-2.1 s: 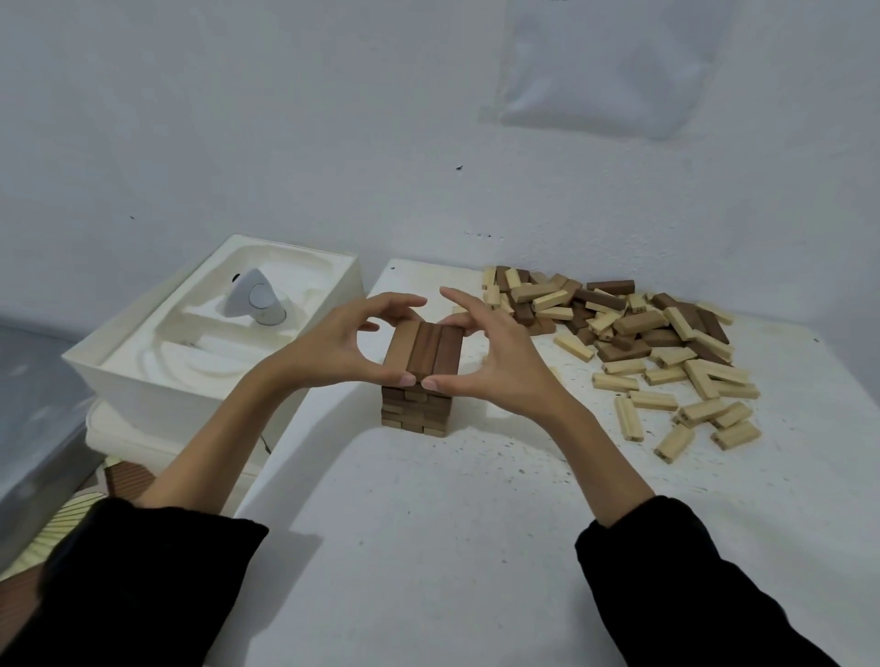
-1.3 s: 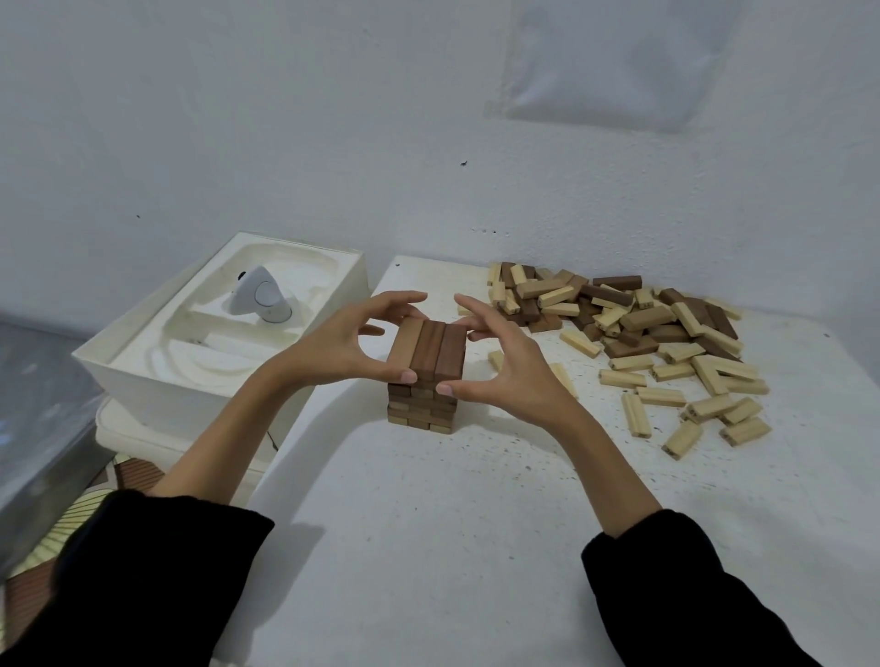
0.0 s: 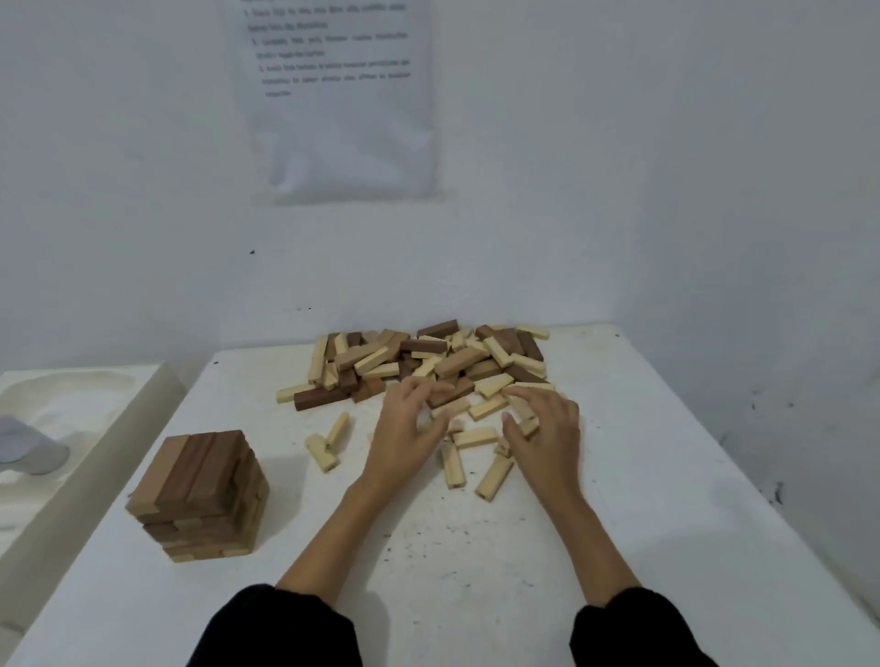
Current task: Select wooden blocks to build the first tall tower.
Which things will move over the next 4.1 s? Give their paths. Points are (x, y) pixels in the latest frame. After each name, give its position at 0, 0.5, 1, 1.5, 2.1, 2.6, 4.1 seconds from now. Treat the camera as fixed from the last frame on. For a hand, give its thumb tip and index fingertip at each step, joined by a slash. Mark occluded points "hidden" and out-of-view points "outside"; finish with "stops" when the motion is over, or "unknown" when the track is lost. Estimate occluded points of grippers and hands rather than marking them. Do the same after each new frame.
tan wooden block: (461, 360) (461, 360) (452, 358) (452, 356) (437, 515) (407, 570) (409, 623)
dark brown wooden block: hidden hidden hidden hidden (416, 482) (379, 535) (405, 587)
dark reddish-brown wooden block: hidden hidden hidden (551, 376) (522, 378) (526, 372) (424, 561)
left hand: (454, 410)/(453, 393) (465, 367)/(452, 349) (457, 363)/(444, 352) (453, 367)/(448, 344) (445, 538)/(452, 501) (416, 593)/(418, 552) (404, 652)/(405, 516)
right hand: (504, 418)/(502, 392) (529, 374)/(529, 369) (540, 368)/(534, 372) (529, 369)/(530, 375) (529, 381)/(517, 387) (532, 388)/(527, 366) (432, 574)/(419, 532)

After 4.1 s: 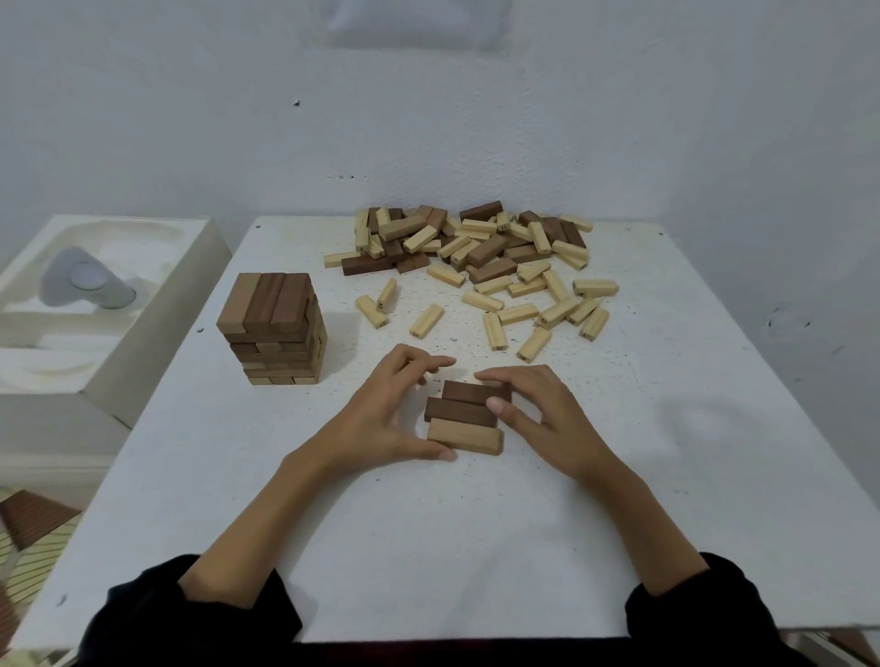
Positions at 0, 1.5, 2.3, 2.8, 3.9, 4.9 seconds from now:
tan wooden block: (465, 436) (464, 429) (465, 431) (457, 433) (260, 302) (258, 308)
dark brown wooden block: (461, 411) (463, 406) (465, 408) (455, 408) (261, 282) (259, 287)
dark reddish-brown wooden block: (477, 393) (463, 385) (464, 389) (454, 388) (264, 266) (261, 269)
left hand: (460, 455)/(460, 359) (466, 453)/(426, 361) (455, 444)/(454, 374) (444, 450)/(445, 376) (241, 319)/(253, 241) (164, 273)/(235, 258)
right hand: (487, 401)/(472, 373) (471, 449)/(491, 382) (478, 443)/(476, 372) (473, 446)/(467, 368) (262, 313)/(273, 234) (294, 280)/(308, 263)

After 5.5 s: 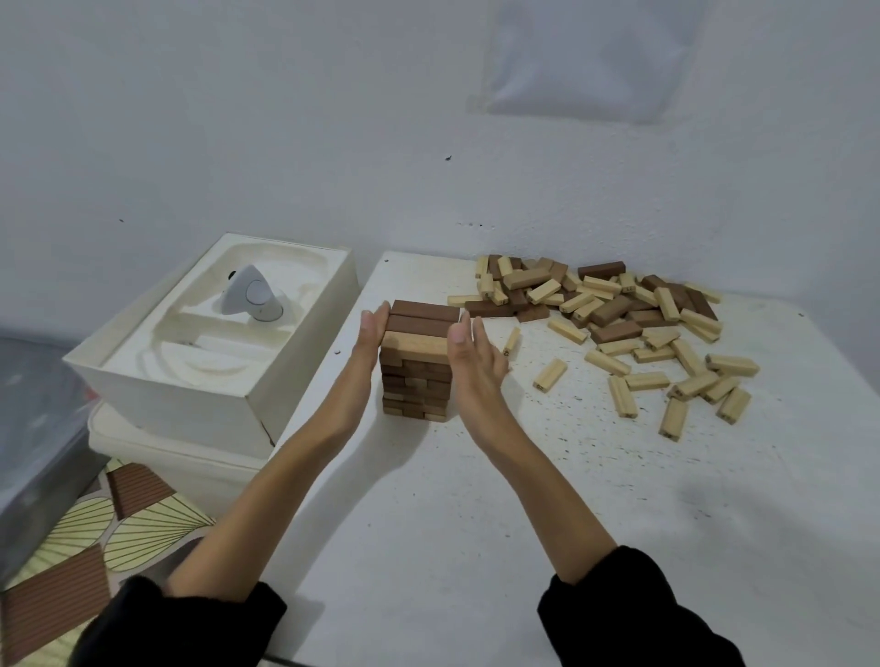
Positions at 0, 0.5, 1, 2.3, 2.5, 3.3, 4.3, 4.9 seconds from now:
left hand: (369, 311)/(393, 297) (364, 300)/(395, 293) (414, 352)/(410, 292) (407, 283)/(415, 262) (456, 276)/(462, 255) (638, 338)/(641, 311) (615, 314)/(625, 303) (613, 316)/(623, 302)
right hand: (451, 324)/(460, 300) (462, 319)/(459, 301) (430, 362)/(450, 304) (490, 339)/(497, 291) (532, 350)/(541, 293) (664, 355)/(674, 331) (689, 308)/(699, 290) (701, 323)/(702, 287)

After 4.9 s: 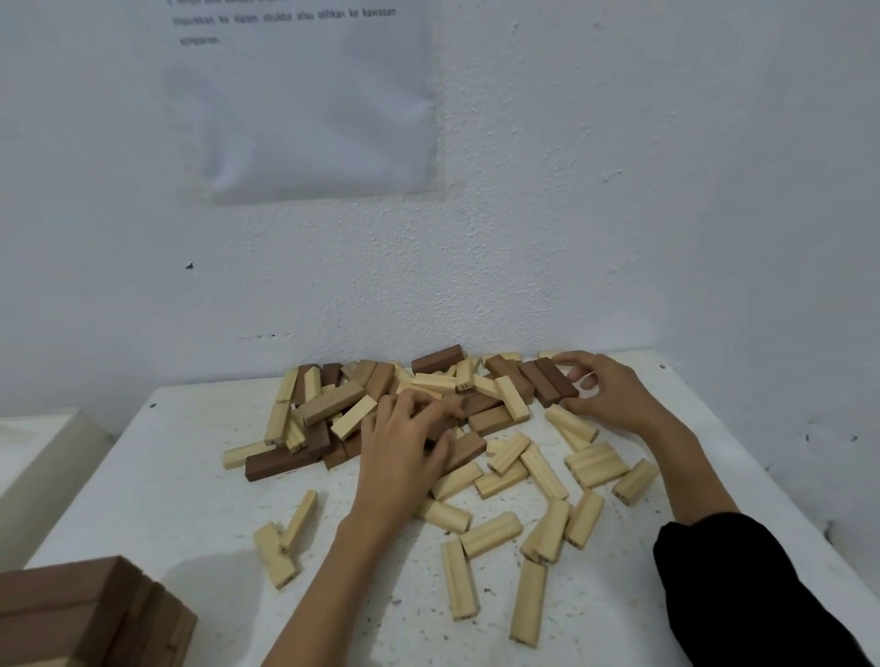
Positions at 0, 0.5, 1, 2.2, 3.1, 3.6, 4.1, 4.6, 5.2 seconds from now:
dark red-brown wooden block: (555, 377) (560, 357) (524, 361) (522, 443) outside outside outside outside outside
medium brown wooden block: (510, 375) (510, 375) (508, 374) (497, 454) outside outside outside outside outside
brown wooden block: (443, 421) (441, 422) (438, 420) (424, 467) outside outside outside outside outside
left hand: (449, 431)/(458, 409) (449, 430)/(460, 411) (450, 428)/(459, 410) (426, 486)/(442, 482) outside outside/(391, 626) outside/(403, 645) outside outside/(399, 655)
right hand: (561, 404)/(552, 359) (556, 364)/(551, 353) (511, 399)/(515, 360) (508, 486)/(514, 450) outside outside outside outside/(419, 649) outside/(418, 644)

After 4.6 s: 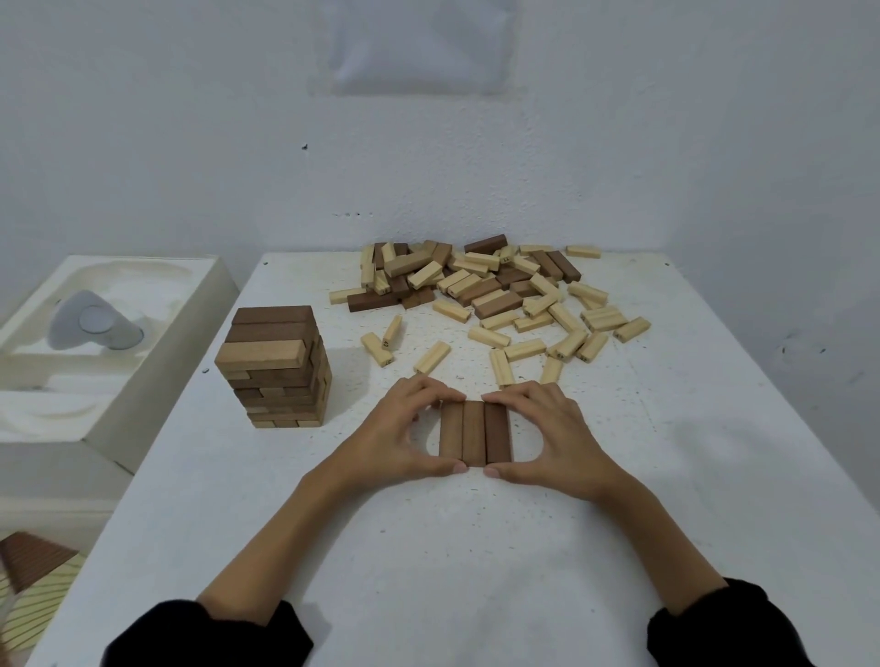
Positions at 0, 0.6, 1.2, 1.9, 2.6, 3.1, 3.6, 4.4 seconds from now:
dark red-brown wooden block: (498, 432) (495, 434) (495, 437) (495, 438) (490, 433) (444, 365) (314, 319) (291, 322)
medium brown wooden block: (474, 433) (472, 436) (471, 438) (470, 440) (466, 434) (414, 364) (283, 320) (263, 325)
brown wooden block: (451, 430) (448, 434) (449, 435) (448, 437) (441, 432) (384, 363) (254, 322) (236, 326)
left hand: (471, 466)/(470, 397) (473, 479)/(469, 387) (470, 477)/(466, 399) (468, 475)/(467, 403) (462, 471)/(464, 398) (404, 403)/(412, 325) (268, 356)/(286, 288) (244, 359)/(268, 284)
right hand: (484, 467)/(479, 392) (483, 473)/(478, 388) (481, 475)/(473, 393) (477, 471)/(472, 400) (470, 469)/(465, 398) (419, 407)/(414, 326) (287, 361)/(287, 288) (268, 361)/(267, 283)

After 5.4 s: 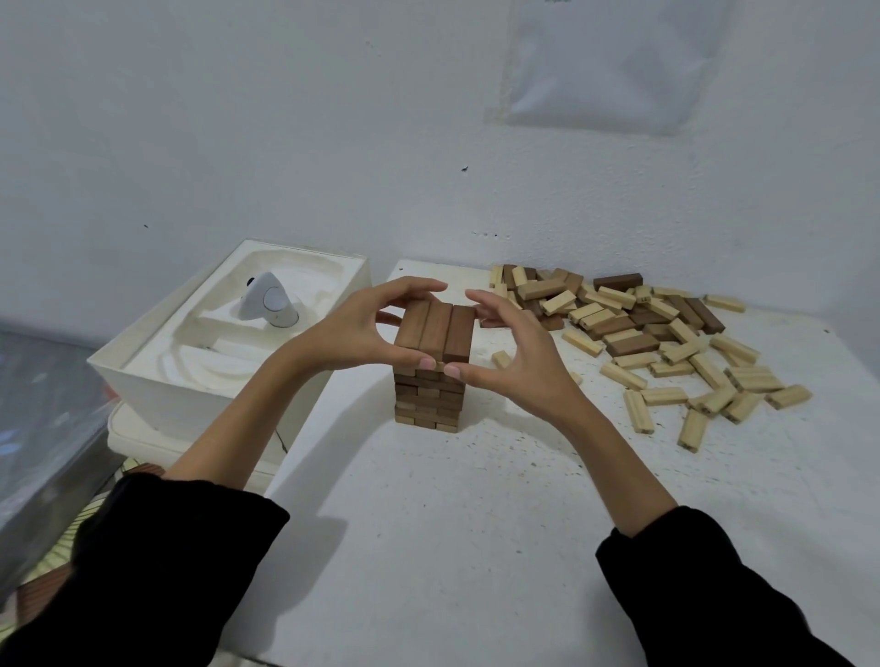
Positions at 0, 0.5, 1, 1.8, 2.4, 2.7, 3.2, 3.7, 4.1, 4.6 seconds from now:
walnut-brown wooden block: (633, 344) (633, 344) (633, 344) (633, 344) (633, 344) (633, 344) (639, 342) (637, 342) (713, 328) (726, 334)
left hand: (437, 361)/(449, 288) (423, 363)/(429, 293) (425, 358)/(428, 299) (454, 300)/(454, 258) (634, 365)/(639, 342) (617, 369)/(621, 352) (592, 318)/(603, 312) (597, 322)/(605, 314) (613, 332)/(613, 335) (636, 337)/(636, 334)
right hand: (444, 368)/(467, 289) (447, 372)/(469, 299) (449, 366)/(468, 299) (523, 346)/(532, 290) (668, 375)/(676, 350) (669, 380)/(675, 356) (622, 335)/(642, 327) (615, 344)/(652, 316) (698, 323)/(711, 307) (709, 322)/(719, 315)

